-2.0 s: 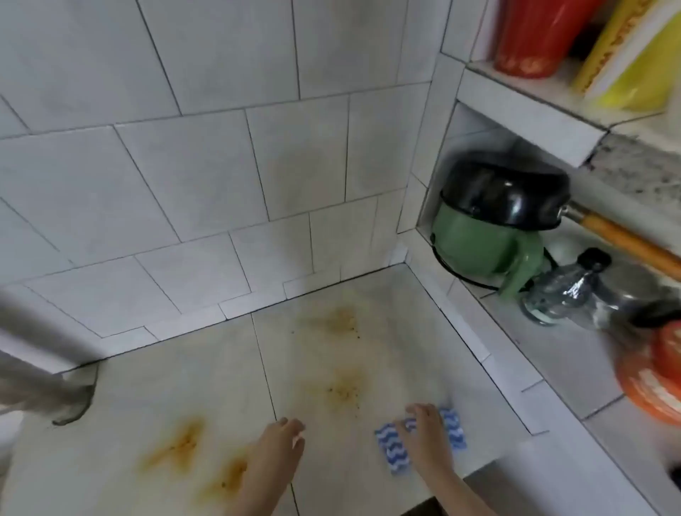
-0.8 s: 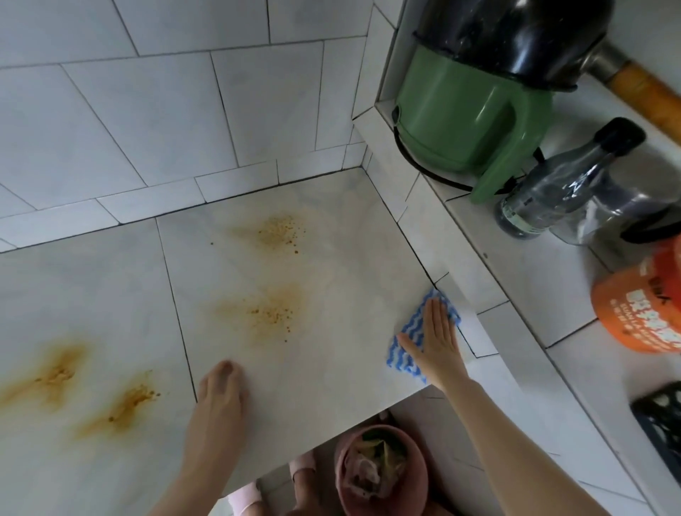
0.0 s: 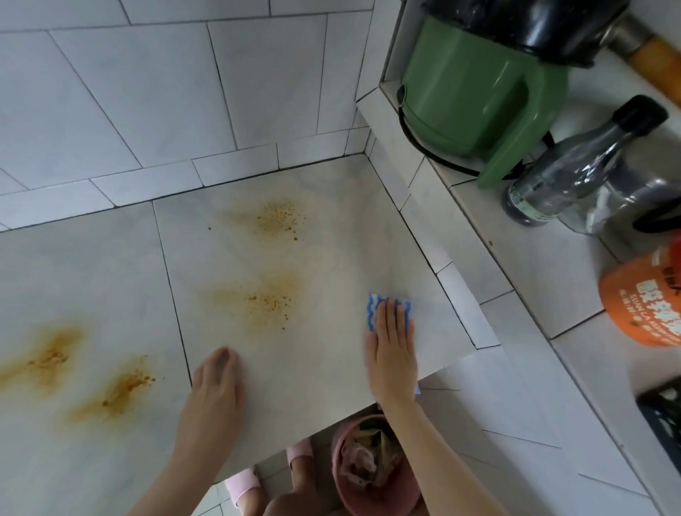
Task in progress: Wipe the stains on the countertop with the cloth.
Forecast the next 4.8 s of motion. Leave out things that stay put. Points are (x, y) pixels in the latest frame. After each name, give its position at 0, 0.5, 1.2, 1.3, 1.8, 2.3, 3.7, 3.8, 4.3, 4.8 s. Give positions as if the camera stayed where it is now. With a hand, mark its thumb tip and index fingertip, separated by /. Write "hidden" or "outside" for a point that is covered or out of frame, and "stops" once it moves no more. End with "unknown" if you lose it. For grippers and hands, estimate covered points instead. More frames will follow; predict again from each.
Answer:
blue and white striped cloth: (390, 340) (437, 322) (412, 286) (398, 282) (407, 267) (387, 272) (288, 242) (329, 230) (298, 206) (353, 190)
left hand: (232, 392)/(231, 360) (232, 393)/(232, 361) (223, 379)/(234, 356) (223, 380)/(234, 356) (224, 389)/(237, 361) (203, 342)/(216, 328) (173, 277)/(186, 262) (172, 277)/(187, 262) (174, 282)/(189, 265) (173, 283)/(189, 265)
right hand: (379, 325)/(387, 307) (428, 317)/(438, 299) (403, 281)/(414, 260) (386, 276)/(397, 258) (397, 262)/(410, 244) (374, 264)/(384, 246) (282, 237)/(275, 215) (322, 222)/(319, 203) (286, 199)/(287, 176) (348, 187)/(355, 164)

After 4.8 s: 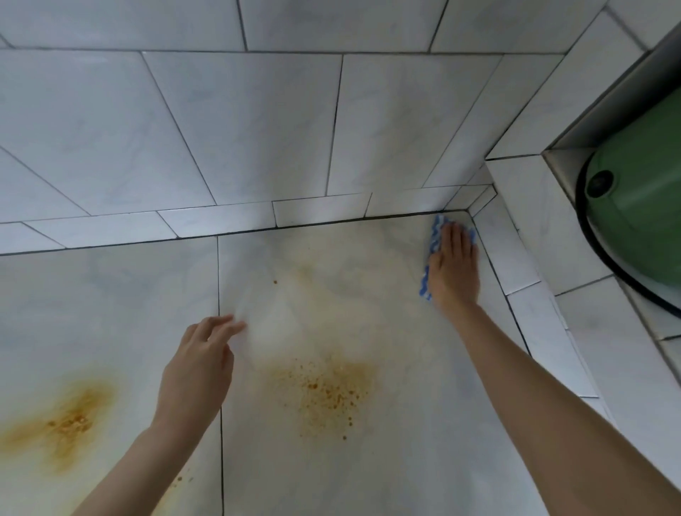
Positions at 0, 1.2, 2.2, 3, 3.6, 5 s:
blue and white striped cloth: (448, 256) (309, 273) (361, 254) (358, 388) (388, 371) (288, 439)
left hand: (223, 350)/(244, 328) (184, 353)/(196, 326) (180, 331)/(193, 306) (185, 371)/(206, 345) (154, 392)/(175, 357) (188, 357)/(203, 328)
right hand: (443, 253)/(456, 225) (291, 268)/(293, 231) (348, 244)/(362, 217) (346, 389)/(352, 342) (375, 376)/(387, 339) (275, 438)/(271, 386)

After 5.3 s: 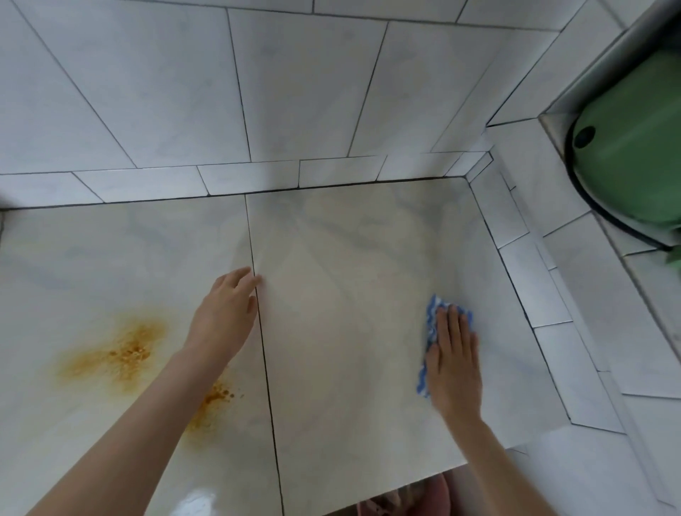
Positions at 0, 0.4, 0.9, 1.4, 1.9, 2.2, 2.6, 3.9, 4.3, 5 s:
blue and white striped cloth: (446, 347) (300, 427) (419, 426) (347, 438) (372, 332) (362, 369) (448, 293) (274, 228) (213, 282) (143, 278)
left hand: (251, 293)/(259, 272) (252, 306)/(262, 284) (255, 326)/(267, 302) (254, 318)/(268, 300) (255, 320)/(267, 302) (255, 312)/(267, 303) (255, 301)/(266, 292) (197, 297)/(214, 275) (50, 331)/(65, 302) outside
right hand: (441, 344)/(447, 315) (284, 428)/(290, 377) (417, 424)/(434, 398) (328, 426)/(336, 383) (362, 323)/(375, 297) (348, 362)/(352, 326) (442, 283)/(455, 265) (260, 221)/(265, 191) (198, 278)/(194, 247) (120, 275)/(124, 245)

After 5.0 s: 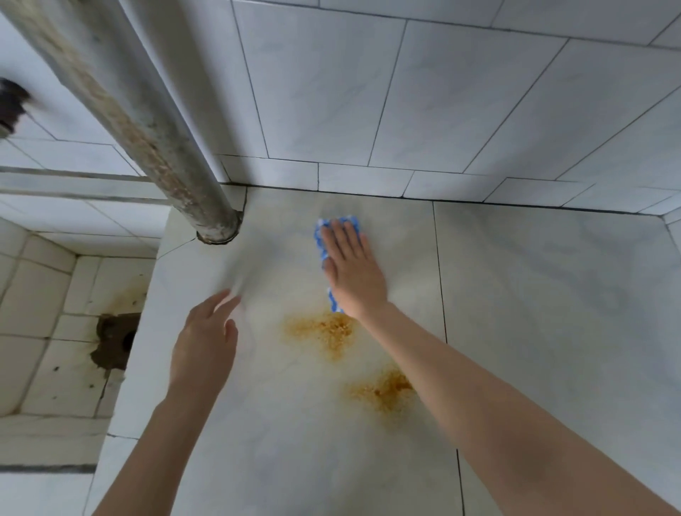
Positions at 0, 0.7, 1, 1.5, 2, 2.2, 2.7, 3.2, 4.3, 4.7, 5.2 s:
blue and white striped cloth: (344, 263) (390, 237) (344, 248) (449, 301) (353, 357) (425, 358) (324, 426) (424, 348) (351, 452) (402, 467) (299, 466)
left hand: (229, 320)/(238, 298) (242, 326)/(238, 298) (255, 354)/(233, 303) (251, 359)/(232, 306) (243, 371)/(227, 320) (240, 371)/(226, 322) (234, 374)/(223, 329) (234, 373)/(224, 330) (223, 379)/(218, 337) stops
right hand: (332, 257)/(329, 231) (378, 229)/(387, 202) (330, 242)/(331, 213) (434, 295)/(438, 263) (344, 351)/(339, 315) (415, 352)/(418, 316) (311, 412)/(311, 373) (415, 343)/(431, 315) (336, 441)/(346, 399) (388, 455)/(406, 414) (283, 449)/(287, 407)

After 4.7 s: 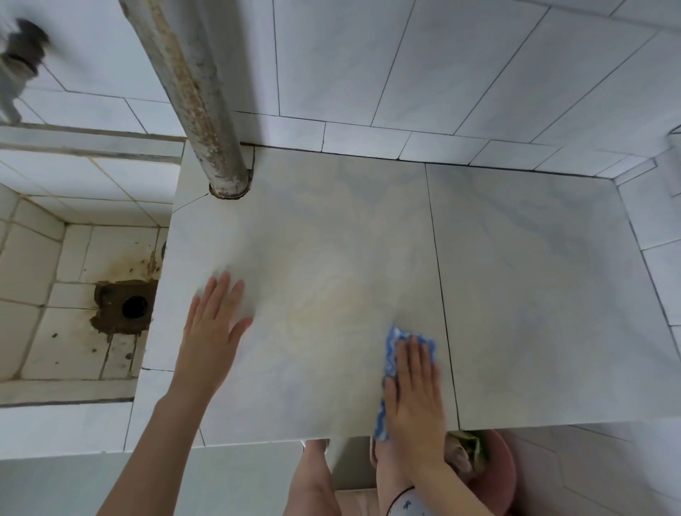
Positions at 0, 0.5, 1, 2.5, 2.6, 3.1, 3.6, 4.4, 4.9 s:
blue and white striped cloth: (408, 384) (320, 387) (376, 290) (405, 359) (403, 373) (315, 386) (339, 325) (392, 393) (403, 312)
left hand: (249, 318)/(240, 281) (247, 319)/(238, 282) (241, 326)/(236, 289) (226, 343)/(217, 308) (224, 353)/(214, 316) (220, 360)/(211, 324) stops
right hand: (395, 376)/(408, 343) (306, 373)/(305, 342) (363, 284)/(371, 260) (391, 354)/(398, 325) (393, 369)/(403, 345) (303, 376)/(299, 344) (328, 317)/(332, 288) (384, 388)/(400, 354) (392, 307)/(400, 281)

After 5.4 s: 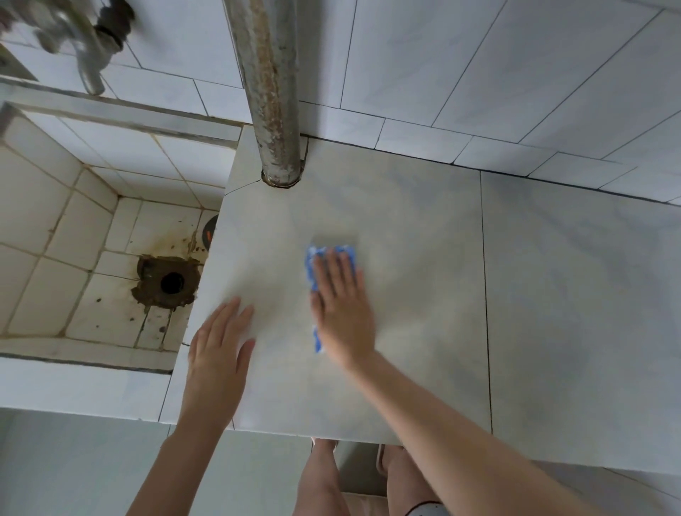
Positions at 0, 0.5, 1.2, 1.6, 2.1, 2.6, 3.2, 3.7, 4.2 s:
blue and white striped cloth: (334, 297) (386, 237) (309, 246) (354, 286) (264, 331) (328, 308) (251, 362) (405, 374) (273, 390)
left hand: (254, 338)/(250, 308) (247, 341)/(249, 307) (244, 336)/(246, 306) (230, 359)/(229, 330) (222, 375)/(222, 342) (226, 374)/(224, 341) (207, 394)/(216, 352) (189, 385)/(211, 353) (199, 385)/(212, 352)
right hand: (321, 288)/(323, 260) (372, 231)/(377, 208) (296, 241)/(290, 216) (345, 282)/(336, 257) (252, 325)/(240, 295) (323, 298)/(315, 272) (240, 350)/(247, 314) (392, 369)/(418, 338) (265, 384)/(276, 348)

